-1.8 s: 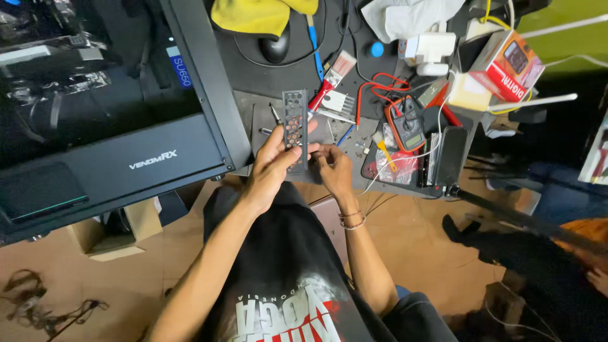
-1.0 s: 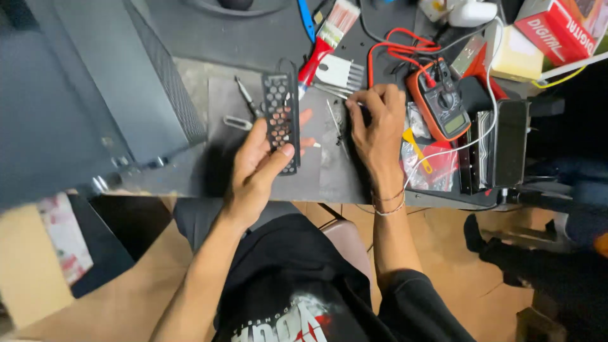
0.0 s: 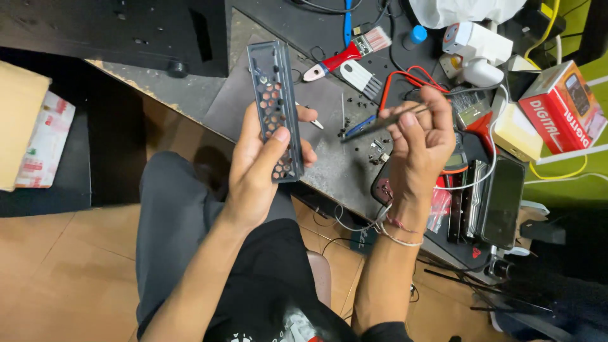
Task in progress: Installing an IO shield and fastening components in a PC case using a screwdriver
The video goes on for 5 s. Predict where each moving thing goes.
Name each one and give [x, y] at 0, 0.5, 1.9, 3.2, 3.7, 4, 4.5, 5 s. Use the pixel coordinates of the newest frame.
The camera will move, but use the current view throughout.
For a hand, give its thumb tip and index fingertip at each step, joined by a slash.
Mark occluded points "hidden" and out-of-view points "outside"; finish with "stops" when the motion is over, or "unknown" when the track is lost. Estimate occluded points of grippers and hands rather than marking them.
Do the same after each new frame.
black honeycomb metal bracket: [275, 112] [227, 171] [259, 195] [246, 184] [247, 183] [249, 185] [250, 187] [257, 189]
metal tweezers: [385, 122] [293, 231] hidden [274, 239] [277, 239] [277, 241] [279, 243] [282, 246]
left hand: [285, 131]/[291, 104] [232, 210]/[253, 182] [246, 242]/[270, 207] [225, 217]/[263, 185] [227, 217]/[266, 195] [228, 218]/[269, 201] [226, 218]/[274, 191] [236, 216]/[281, 190]
right hand: [404, 116]/[422, 93] [282, 237]/[282, 227] [271, 248]/[278, 251] [251, 245]/[256, 249] [251, 249]/[257, 250] [253, 254]/[254, 253] [255, 257]/[257, 255] [256, 260]/[260, 261]

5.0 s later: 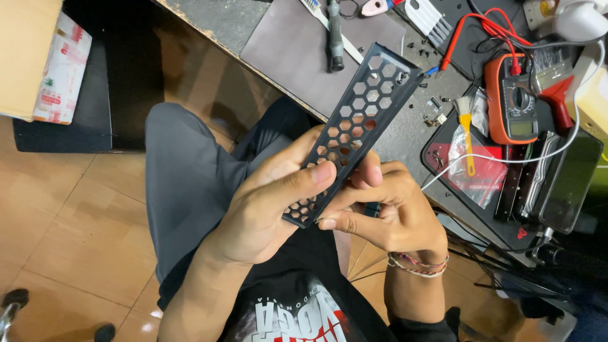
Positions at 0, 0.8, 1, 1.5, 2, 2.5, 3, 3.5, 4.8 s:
black honeycomb metal bracket: [351, 133] [331, 119] [337, 119] [349, 123] [386, 156] [322, 122] [310, 124] [320, 129] [338, 143]
metal tweezers: [357, 208] [351, 216] [351, 217] [353, 222] [362, 210] [339, 206] [354, 219] [352, 220] [349, 201]
left hand: [330, 164]/[373, 139] [307, 172]/[340, 162] [314, 176]/[346, 154] [318, 188]/[349, 143] [337, 198]/[373, 151] [311, 153]/[336, 120] [303, 152]/[324, 116] [308, 162]/[336, 128] [318, 159]/[357, 147]
right hand: [323, 221]/[324, 222] [326, 216]/[330, 216] [330, 217]/[330, 217] [330, 210]/[331, 211] [327, 208]/[365, 226] [315, 212]/[312, 207] [323, 220]/[326, 223] [317, 220]/[323, 223] [315, 221]/[314, 227]

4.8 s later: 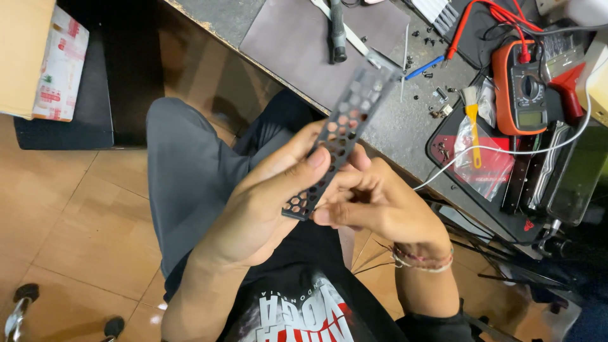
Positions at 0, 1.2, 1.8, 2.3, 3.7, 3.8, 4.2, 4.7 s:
black honeycomb metal bracket: [342, 138] [310, 134] [318, 136] [393, 181] [379, 141] [370, 135] [357, 136] [360, 136]
metal tweezers: [353, 197] [329, 242] [345, 239] [364, 230] [361, 221] [358, 224] [350, 229] [348, 220]
left hand: [321, 156]/[361, 142] [290, 144]/[329, 148] [294, 179]/[338, 172] [337, 216]/[377, 183] [337, 183]/[370, 189] [332, 175]/[361, 172] [325, 160]/[361, 153] [322, 181]/[355, 149]
right hand: [319, 217]/[318, 223] [317, 245]/[325, 230] [324, 234]/[327, 229] [323, 225]/[327, 227] [318, 219]/[342, 235] [316, 217]/[344, 240] [312, 225]/[318, 234] [316, 211]/[337, 221]

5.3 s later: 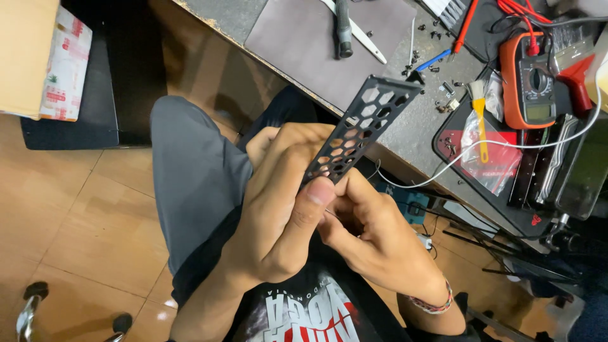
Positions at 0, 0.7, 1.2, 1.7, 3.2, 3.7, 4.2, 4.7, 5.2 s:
black honeycomb metal bracket: [357, 133] [371, 154] [389, 153] [364, 121] [299, 115] [297, 117] [307, 118] [304, 117] [310, 111]
metal tweezers: [344, 216] hidden hidden hidden [330, 218] [332, 223] [328, 218] [325, 213] [333, 213]
left hand: [318, 184]/[345, 159] [326, 197]/[349, 175] [336, 195]/[370, 148] [328, 162]/[355, 146] [277, 131]/[313, 112] [278, 133]/[315, 128] [290, 142]/[319, 143] [289, 139]/[316, 140] [291, 147]/[318, 138]
right hand: [319, 213]/[322, 210] [317, 215]/[315, 207] [314, 209]/[329, 224] [317, 216]/[331, 219] [310, 221]/[324, 206] [314, 222]/[321, 212] [311, 219]/[321, 217] [306, 211]/[308, 212] [308, 205]/[309, 208]

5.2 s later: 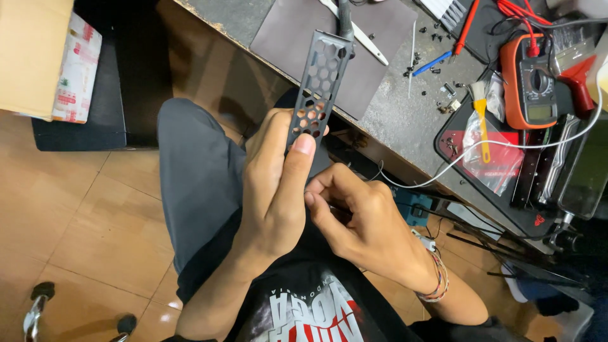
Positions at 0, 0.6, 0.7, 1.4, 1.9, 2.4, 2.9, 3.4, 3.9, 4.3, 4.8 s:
black honeycomb metal bracket: [315, 105] [337, 117] [340, 116] [317, 119] [308, 110] [323, 113] [345, 121] [339, 118] [314, 116] [319, 123] [295, 111]
metal tweezers: [337, 207] [341, 200] [341, 201] [336, 209] [341, 219] [340, 216] [342, 216] [344, 216] [346, 216] [347, 215] [350, 227]
left hand: [297, 139]/[322, 132] [313, 141]/[318, 165] [314, 138]/[325, 160] [300, 127]/[324, 135] [287, 141]/[316, 140] [296, 158]/[325, 134] [313, 160]/[331, 162] [311, 141]/[332, 161] [294, 129]/[319, 143] [298, 127]/[324, 136] [272, 128]/[310, 118]
right hand: [312, 199]/[313, 202] [305, 196]/[323, 210] [306, 199]/[322, 209] [308, 211]/[318, 215] [316, 216]/[318, 213] [312, 211]/[321, 211] [309, 197]/[330, 213] [310, 205]/[319, 220] [313, 222]/[316, 213] [303, 217]/[313, 212] [325, 213]/[308, 215]

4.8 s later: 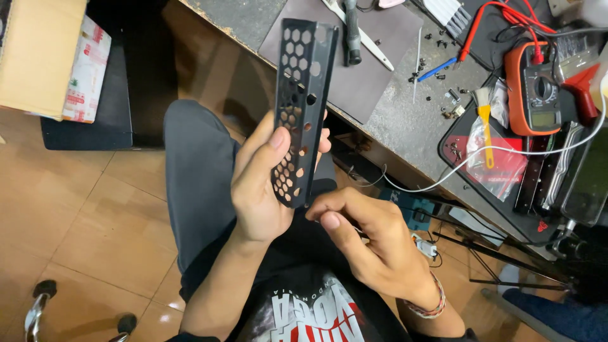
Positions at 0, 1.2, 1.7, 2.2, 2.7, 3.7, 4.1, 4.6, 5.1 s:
black honeycomb metal bracket: [301, 114] [335, 141] [355, 153] [351, 139] [349, 138] [357, 141] [341, 122] [340, 124] [315, 116]
metal tweezers: [353, 229] [319, 209] hidden hidden hidden hidden hidden hidden [342, 201]
left hand: [279, 130]/[315, 122] [302, 173]/[333, 163] [315, 183]/[337, 176] [311, 174]/[328, 165] [312, 176]/[331, 167] [315, 176]/[336, 166] [307, 154]/[338, 156] [310, 143]/[338, 153] [299, 121]/[322, 129]
right hand: [329, 215]/[312, 217] [312, 209]/[313, 244] [312, 208]/[319, 246] [316, 199]/[328, 207] [313, 207]/[327, 211] [320, 198]/[329, 203] [312, 198]/[323, 207] [312, 200]/[330, 213] [324, 207]/[325, 196]

